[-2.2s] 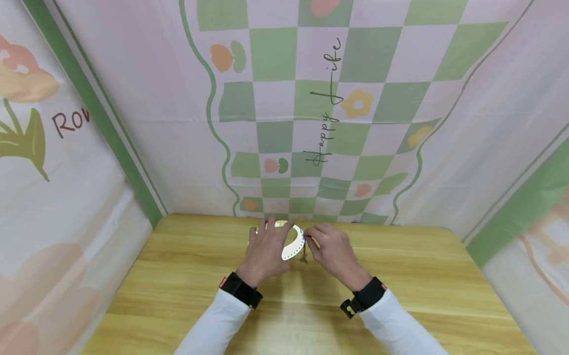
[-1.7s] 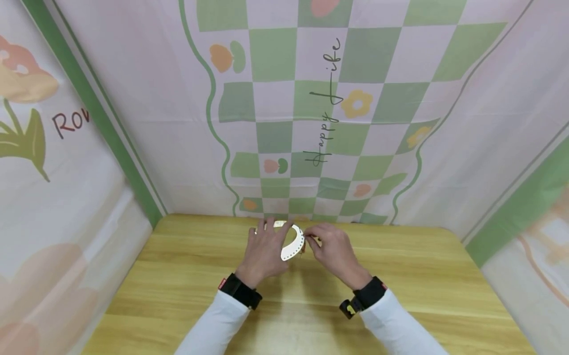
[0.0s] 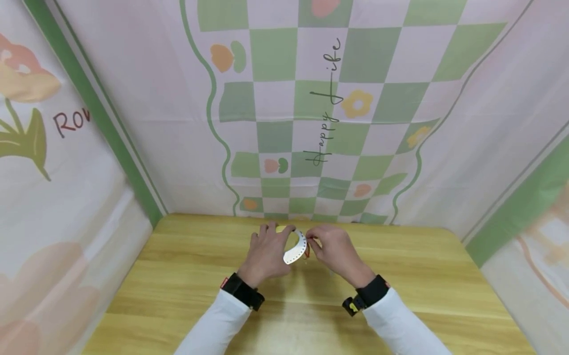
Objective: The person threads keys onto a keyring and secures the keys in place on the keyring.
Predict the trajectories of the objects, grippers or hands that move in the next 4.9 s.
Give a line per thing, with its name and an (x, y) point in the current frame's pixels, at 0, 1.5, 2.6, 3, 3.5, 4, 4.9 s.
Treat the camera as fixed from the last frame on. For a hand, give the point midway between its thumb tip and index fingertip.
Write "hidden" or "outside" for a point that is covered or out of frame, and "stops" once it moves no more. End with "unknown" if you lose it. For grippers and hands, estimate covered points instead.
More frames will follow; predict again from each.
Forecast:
right hand: (319, 240) (324, 238) (362, 251) (364, 253) (363, 257) (364, 255) (351, 237)

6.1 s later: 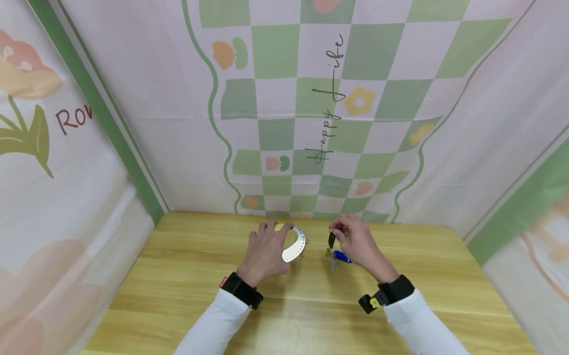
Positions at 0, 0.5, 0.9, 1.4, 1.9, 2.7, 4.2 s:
key with black tag: (332, 241) (320, 250) (317, 247) (315, 248) (310, 252) stops
right hand: (343, 230) (333, 239) (329, 237) (330, 240) (327, 244) (326, 243) (322, 241)

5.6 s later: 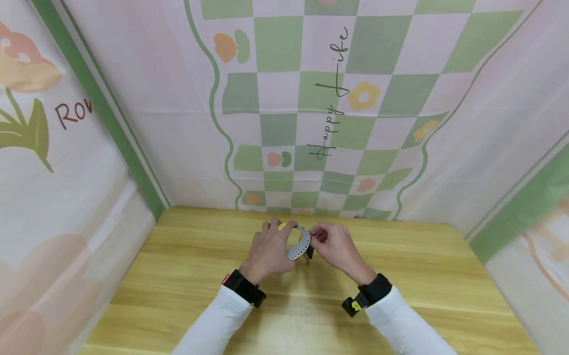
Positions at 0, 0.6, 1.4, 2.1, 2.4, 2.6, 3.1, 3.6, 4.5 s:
perforated metal key ring plate with yellow handle: (287, 241) (288, 242) (289, 241) (286, 235) (282, 234) (281, 232) (279, 236) stops
left hand: (307, 243) (308, 242) (308, 239) (305, 232) (304, 232) (301, 231) (302, 235) stops

